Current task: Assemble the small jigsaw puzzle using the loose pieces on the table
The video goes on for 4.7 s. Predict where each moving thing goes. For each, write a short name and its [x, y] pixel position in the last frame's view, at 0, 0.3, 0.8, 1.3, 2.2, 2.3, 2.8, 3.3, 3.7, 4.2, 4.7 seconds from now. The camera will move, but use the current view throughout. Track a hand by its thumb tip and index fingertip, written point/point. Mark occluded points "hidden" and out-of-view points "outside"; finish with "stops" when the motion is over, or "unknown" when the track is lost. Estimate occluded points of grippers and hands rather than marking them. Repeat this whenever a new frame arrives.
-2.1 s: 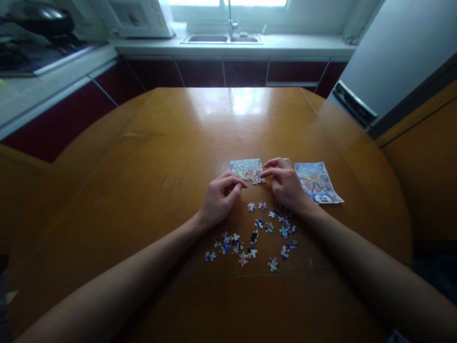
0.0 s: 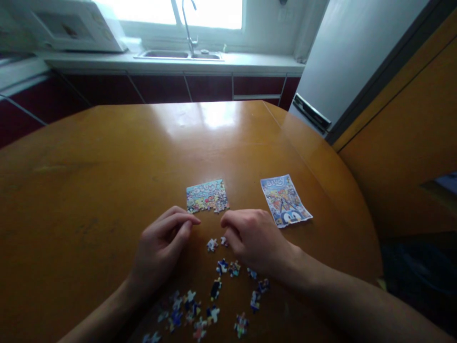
left hand: [191, 222]/[198, 227] [191, 221]/[198, 226] [185, 220]/[192, 227] [185, 221]/[192, 227] [186, 221]/[193, 227] [186, 221]/[193, 227] [186, 222]/[194, 227] [190, 224]/[198, 228] [190, 223]/[198, 229] [191, 223]/[199, 229] [220, 251]/[230, 237]
right hand: [228, 230]/[224, 235] [232, 226]/[229, 232] [245, 220]/[242, 229] [243, 223]/[242, 231] [240, 223]/[238, 231] [240, 224]/[238, 233] [243, 216]/[239, 224] [252, 198]/[246, 201] [254, 197]/[246, 200] [250, 200]/[243, 202] [243, 207]/[236, 211]

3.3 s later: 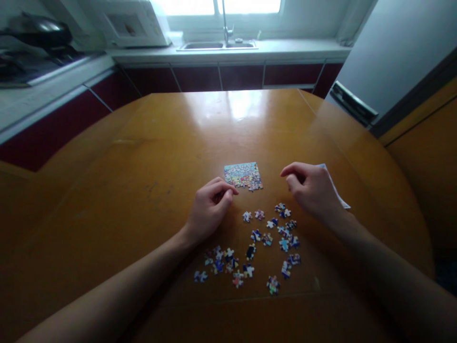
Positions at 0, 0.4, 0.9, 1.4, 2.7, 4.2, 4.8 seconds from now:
pink and purple puzzle piece: [259, 214] [259, 214] [259, 214] [259, 214] [261, 221] [242, 193] [244, 197]
dark blue and white puzzle piece: [256, 235] [256, 235] [256, 235] [256, 235] hidden [245, 220] [245, 220]
left hand: [232, 191]/[237, 197] [232, 191]/[237, 197] [232, 191]/[238, 197] [254, 220]/[264, 210] [262, 223]/[257, 220] [243, 198]/[243, 190] [243, 200]/[244, 200]
right hand: [289, 177]/[281, 180] [291, 176]/[281, 178] [287, 178]/[278, 181] [278, 185]/[270, 188] [271, 190]/[263, 192] [264, 229]/[246, 239] [274, 188]/[263, 191]

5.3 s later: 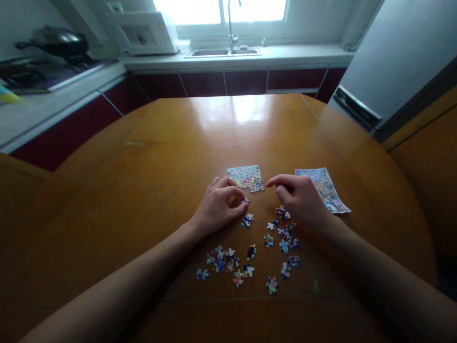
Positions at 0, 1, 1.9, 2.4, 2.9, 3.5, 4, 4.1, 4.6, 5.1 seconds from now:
pink and purple puzzle piece: [246, 200] [255, 231] stops
left hand: [247, 203]/[243, 200] [253, 216]/[248, 211] [253, 214]/[243, 212] [255, 218]/[246, 214] [246, 211]/[239, 214] [237, 191]/[241, 190] [235, 189]/[239, 188] [235, 190]/[239, 188] [235, 190]/[240, 189] [233, 187]/[237, 188]
right hand: [277, 187]/[266, 190] [289, 176]/[278, 178] [288, 178]/[277, 178] [287, 178]/[276, 179] [287, 179]/[275, 180] [280, 190]/[268, 191] [252, 234]/[247, 237] [251, 240]/[247, 244] [241, 283]/[251, 282] [238, 283]/[250, 283]

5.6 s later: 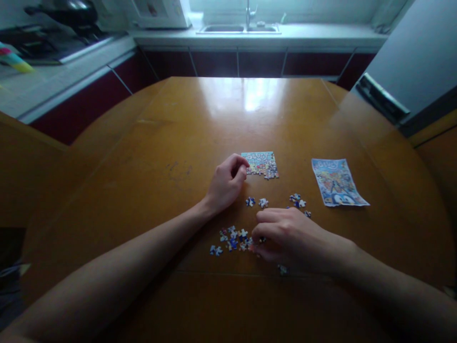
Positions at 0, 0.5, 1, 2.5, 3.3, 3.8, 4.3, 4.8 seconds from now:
pale pink and orange puzzle piece: [251, 245] [257, 216] [253, 222] stops
right hand: [255, 245]/[261, 248] [259, 218]/[261, 220] [261, 214]/[265, 218] [253, 231]/[253, 235] [247, 248]/[240, 247] [259, 223]/[252, 225] [255, 236]/[254, 242] [252, 240]/[254, 244]

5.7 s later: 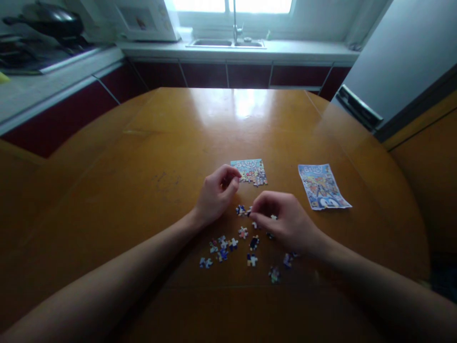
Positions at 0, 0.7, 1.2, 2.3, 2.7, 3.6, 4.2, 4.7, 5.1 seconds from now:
dark multicolored puzzle piece: [248, 212] [257, 192] [254, 192] [255, 190] [255, 191] [251, 189] stops
left hand: [238, 179]/[240, 180] [254, 197]/[254, 191] [254, 196]/[255, 193] [251, 194]/[253, 188] [251, 195]/[250, 193] [246, 192]/[247, 190] stops
right hand: [253, 217]/[254, 218] [261, 193]/[258, 192] [259, 196]/[256, 194] [259, 194]/[257, 192] [265, 195]/[264, 192] [272, 191]/[271, 197] stops

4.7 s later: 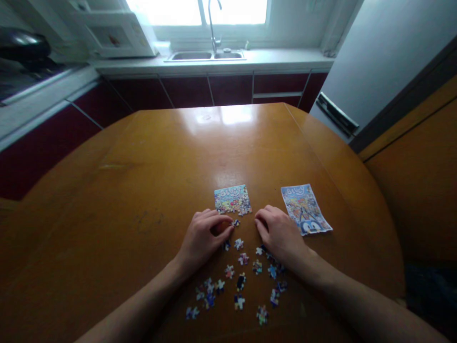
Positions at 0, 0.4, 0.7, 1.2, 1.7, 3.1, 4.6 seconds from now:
left hand: [233, 226]/[233, 224] [232, 225]/[233, 223] [232, 226]/[232, 224] [233, 228]/[233, 226] [237, 236]/[235, 232] [233, 226]/[232, 235] [227, 219]/[228, 226]
right hand: [259, 220]/[257, 225] [258, 220]/[257, 225] [258, 220]/[257, 225] [258, 220]/[258, 225] [258, 219]/[257, 225] [259, 217]/[258, 225] [279, 200]/[276, 200]

